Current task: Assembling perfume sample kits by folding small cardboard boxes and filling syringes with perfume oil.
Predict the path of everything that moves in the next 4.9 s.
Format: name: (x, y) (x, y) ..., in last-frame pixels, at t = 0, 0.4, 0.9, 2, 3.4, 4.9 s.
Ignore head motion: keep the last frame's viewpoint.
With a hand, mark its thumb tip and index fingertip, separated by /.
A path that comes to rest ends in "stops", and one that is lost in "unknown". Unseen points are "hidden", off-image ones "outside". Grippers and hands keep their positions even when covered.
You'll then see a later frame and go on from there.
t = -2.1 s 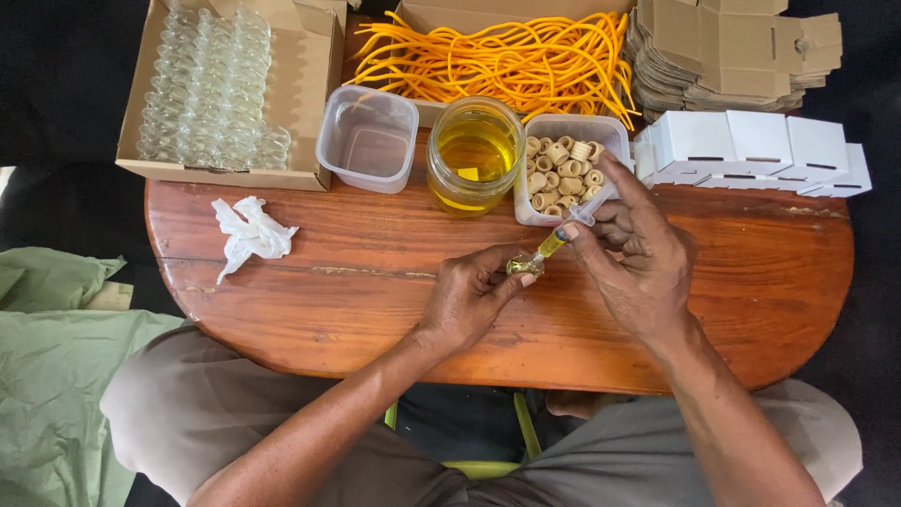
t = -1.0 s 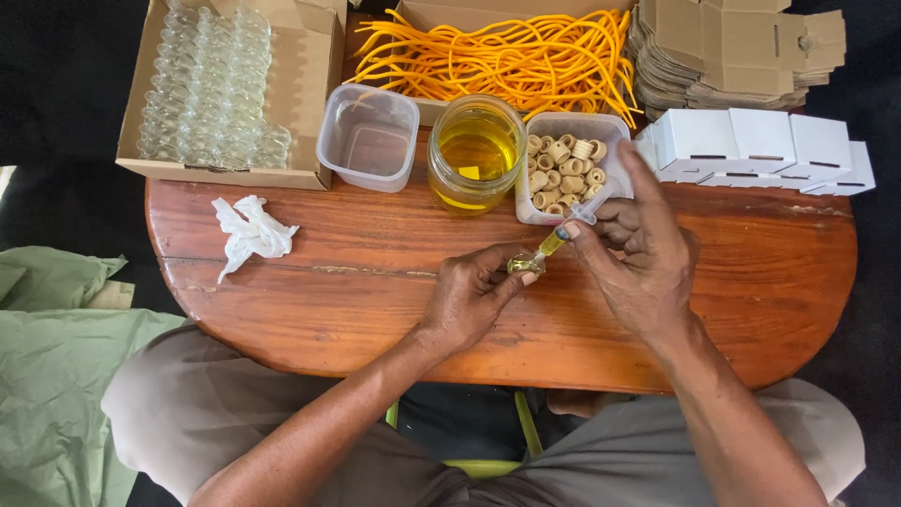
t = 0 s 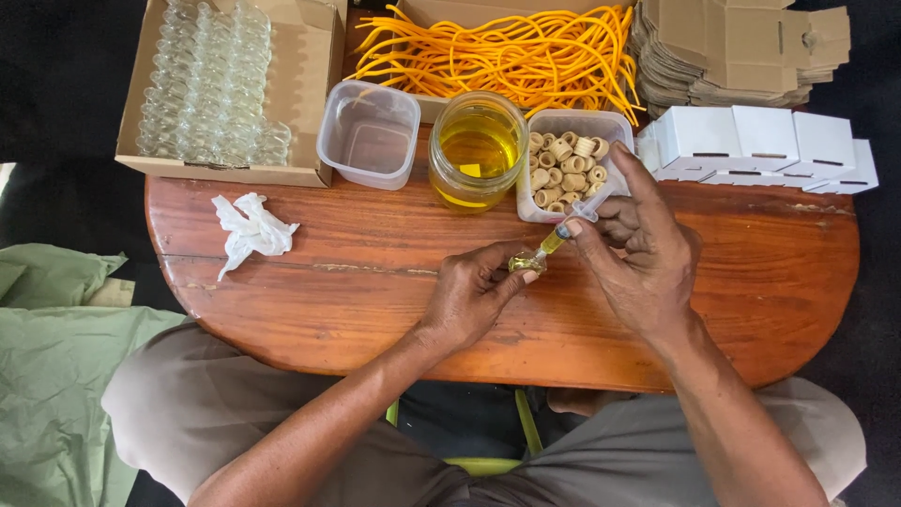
right hand: (580, 222)/(619, 149) (585, 223)/(611, 160) (581, 221)/(610, 155) (580, 222)/(616, 152) (583, 223)/(603, 168) (581, 223)/(596, 174)

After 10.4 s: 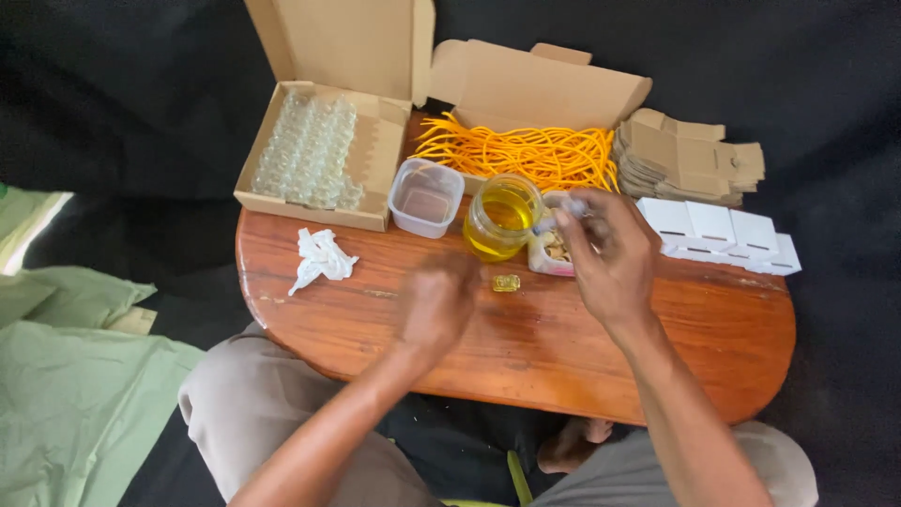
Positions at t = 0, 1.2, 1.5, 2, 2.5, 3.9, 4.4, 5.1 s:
clear plastic syringe: (555, 217) (519, 198) (519, 196) (522, 193) (524, 189) (527, 183) stops
left hand: (479, 273)/(480, 263) (506, 208)/(505, 199) (504, 205)/(503, 198) (506, 208)/(503, 201) (515, 207)/(509, 198) (521, 184)/(520, 189) (532, 186)/(528, 185) (531, 188)/(527, 188)
right hand: (561, 213)/(568, 191) (527, 197)/(525, 194) (528, 187)/(531, 187) (535, 174)/(541, 173) (538, 169)/(536, 168) (555, 153)/(541, 152) (559, 153)/(546, 149) (550, 162)/(537, 163)

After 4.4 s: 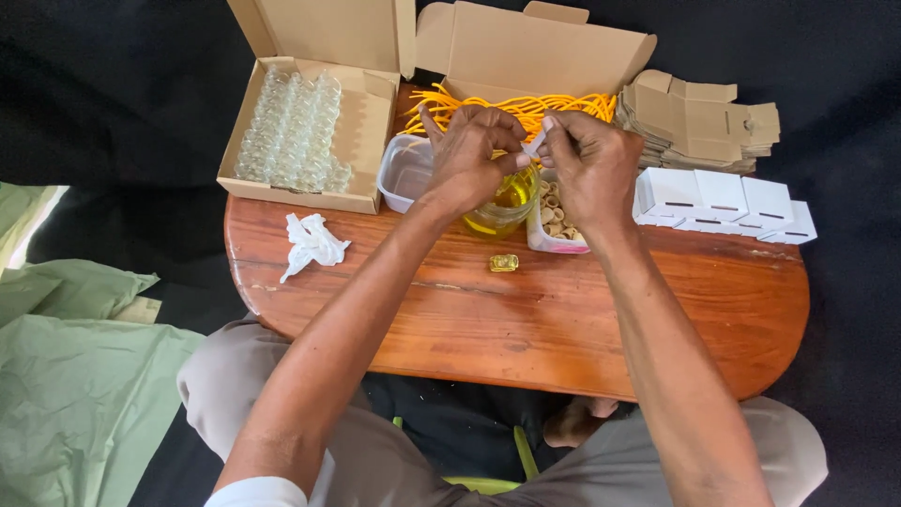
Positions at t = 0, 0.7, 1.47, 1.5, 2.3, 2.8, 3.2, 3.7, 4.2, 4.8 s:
clear plastic syringe: (529, 151) (528, 155) (541, 153) (541, 153) (602, 197) (615, 240) (609, 245) (600, 248) (594, 250) (589, 253)
small glass perfume bottle: (503, 262) (503, 262) (503, 262) (503, 262) (503, 261) (544, 281) stops
left hand: (530, 159)/(525, 159) (528, 162)/(524, 162) (532, 176)/(514, 121) (525, 174)/(507, 126) (504, 277)/(504, 253) (549, 295)/(547, 274) stops
right hand: (557, 122)/(542, 119) (547, 132)/(533, 135) (542, 154)/(546, 122) (546, 153)/(550, 119) (619, 183)/(615, 154) (620, 238)/(653, 192) (606, 249)/(645, 203) (594, 253)/(626, 212) (591, 256)/(621, 216) (588, 260)/(617, 220)

